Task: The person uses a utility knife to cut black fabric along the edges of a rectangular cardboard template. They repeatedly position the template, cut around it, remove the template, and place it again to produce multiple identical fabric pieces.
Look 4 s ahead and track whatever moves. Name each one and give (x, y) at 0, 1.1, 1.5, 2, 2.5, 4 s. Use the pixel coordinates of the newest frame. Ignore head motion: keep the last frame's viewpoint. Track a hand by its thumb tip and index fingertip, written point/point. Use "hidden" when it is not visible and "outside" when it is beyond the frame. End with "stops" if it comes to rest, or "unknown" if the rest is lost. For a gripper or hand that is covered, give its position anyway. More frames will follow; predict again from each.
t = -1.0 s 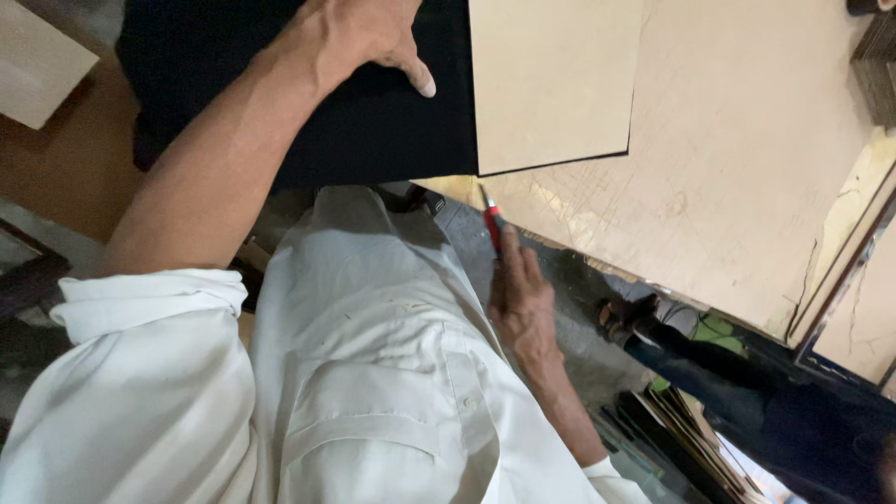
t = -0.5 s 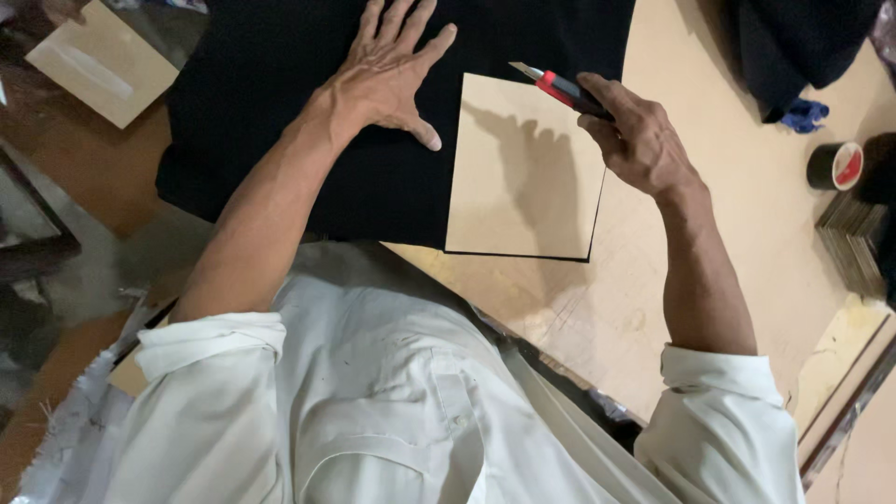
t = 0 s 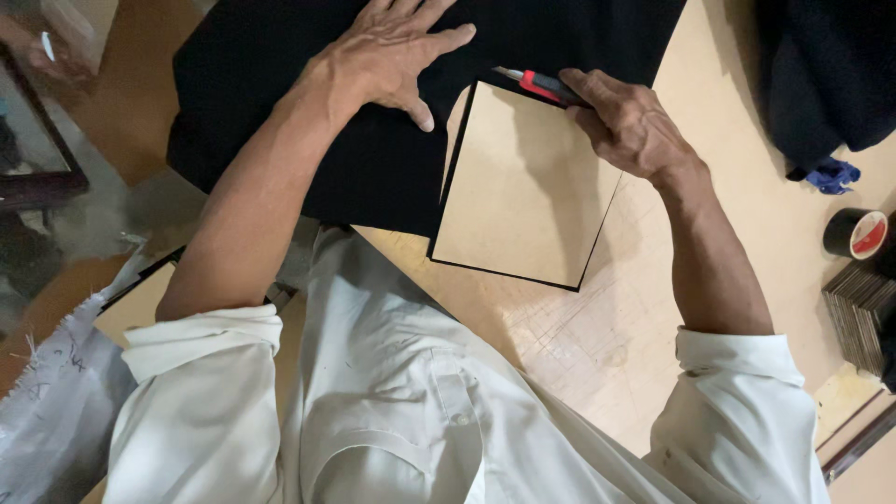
red and black utility knife: (552, 88) (518, 91) (554, 104) (641, 134) (736, 165) (731, 187)
rectangular cardboard template: (526, 189) (518, 190) (524, 185) (538, 188) (543, 197) (554, 239)
left hand: (429, 125)/(468, 30) (472, 133)/(480, 33) (467, 132)/(475, 37) (454, 130)/(466, 38) (463, 122)/(475, 26) (481, 172)/(477, 143)
right hand: (574, 107)/(564, 67) (568, 121)/(545, 77) (603, 127)/(580, 92) (686, 157)/(666, 129) (727, 192)/(744, 175) (585, 266)/(598, 247)

